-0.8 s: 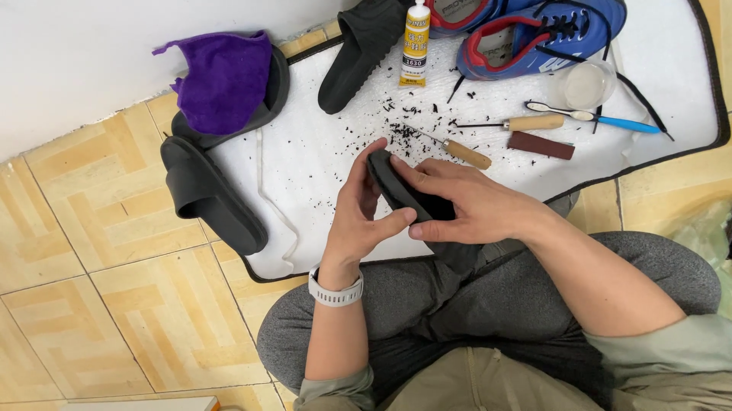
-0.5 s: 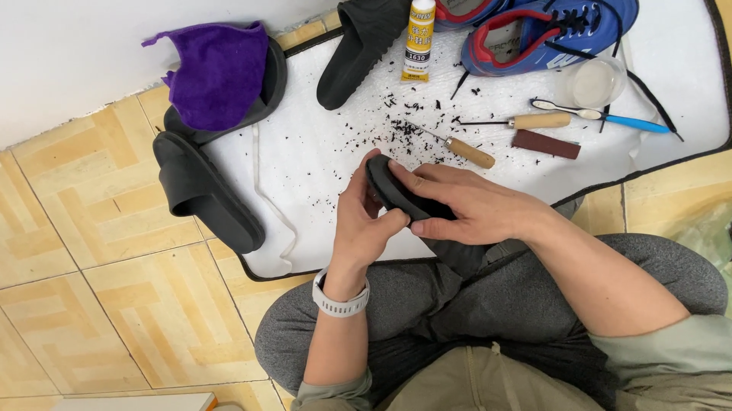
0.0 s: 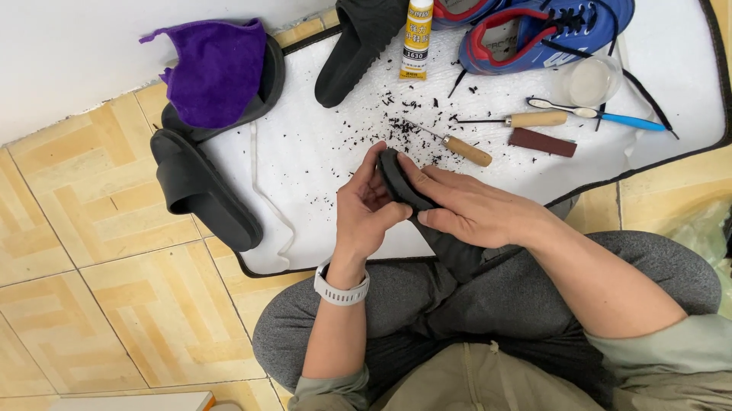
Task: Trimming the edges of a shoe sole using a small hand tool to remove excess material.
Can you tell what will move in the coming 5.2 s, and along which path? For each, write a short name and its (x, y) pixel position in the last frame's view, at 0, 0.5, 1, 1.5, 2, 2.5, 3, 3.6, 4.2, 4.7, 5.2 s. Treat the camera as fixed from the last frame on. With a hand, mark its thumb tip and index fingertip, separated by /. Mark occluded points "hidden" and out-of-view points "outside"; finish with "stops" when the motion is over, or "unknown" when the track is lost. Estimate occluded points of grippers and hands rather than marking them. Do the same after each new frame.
black slide sandal: (419, 211) (422, 204) (424, 208) (433, 203) (427, 202) (422, 193) (381, 203) (377, 178) (373, 175) (373, 173) (381, 165)
wooden-handled trimming tool with silver blade: (455, 145) (455, 145) (455, 145) (455, 145) (455, 145) (455, 145) (455, 145) (455, 145) (443, 135) (392, 180) (390, 194)
left hand: (404, 211)/(382, 150) (408, 205)/(381, 137) (417, 213)/(396, 146) (431, 208)/(407, 134) (410, 195)/(401, 145) (413, 187)/(399, 131) (389, 202)/(349, 160) (389, 185)/(340, 153) (381, 185)/(332, 138) (397, 198)/(340, 136) (405, 188)/(342, 146)
right hand: (420, 211)/(397, 159) (415, 205)/(396, 140) (421, 199)/(402, 142) (430, 187)/(413, 129) (428, 198)/(402, 143) (407, 209)/(406, 139) (472, 137)/(474, 121) (465, 125)/(472, 111) (450, 147)/(452, 139) (421, 193)/(390, 164) (415, 218)/(381, 185)

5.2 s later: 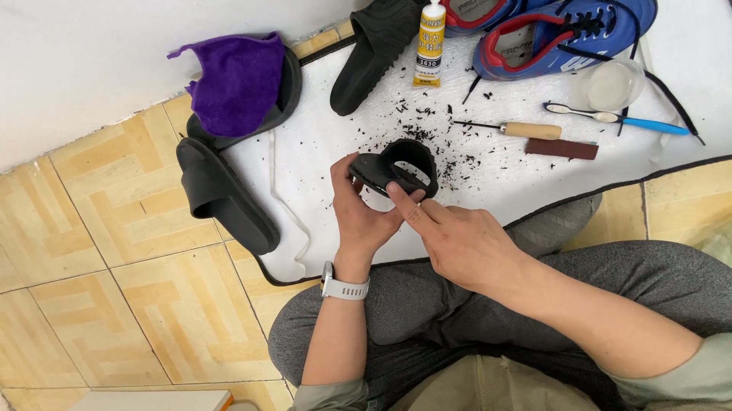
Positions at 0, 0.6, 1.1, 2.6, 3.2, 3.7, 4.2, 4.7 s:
black slide sandal: (395, 171) (396, 170) (397, 163) (417, 201) (452, 248) (440, 230) (432, 235) (429, 242)
wooden-handled trimming tool with silver blade: (403, 200) (421, 205) hidden (477, 126) (497, 146) stops
left hand: (418, 194)/(356, 153) (427, 194)/(356, 150) (425, 191)/(380, 148) (434, 240)/(404, 172) (463, 307)/(461, 211) (439, 258)/(424, 193) (431, 269)/(419, 188) (409, 257)/(405, 187)
right hand: (427, 224)/(394, 192) (444, 225)/(407, 194) (480, 207)/(450, 146) (467, 124)/(459, 112) (449, 244)/(439, 172) (424, 236)/(416, 172) (426, 253)/(425, 173) (424, 263)/(432, 174)

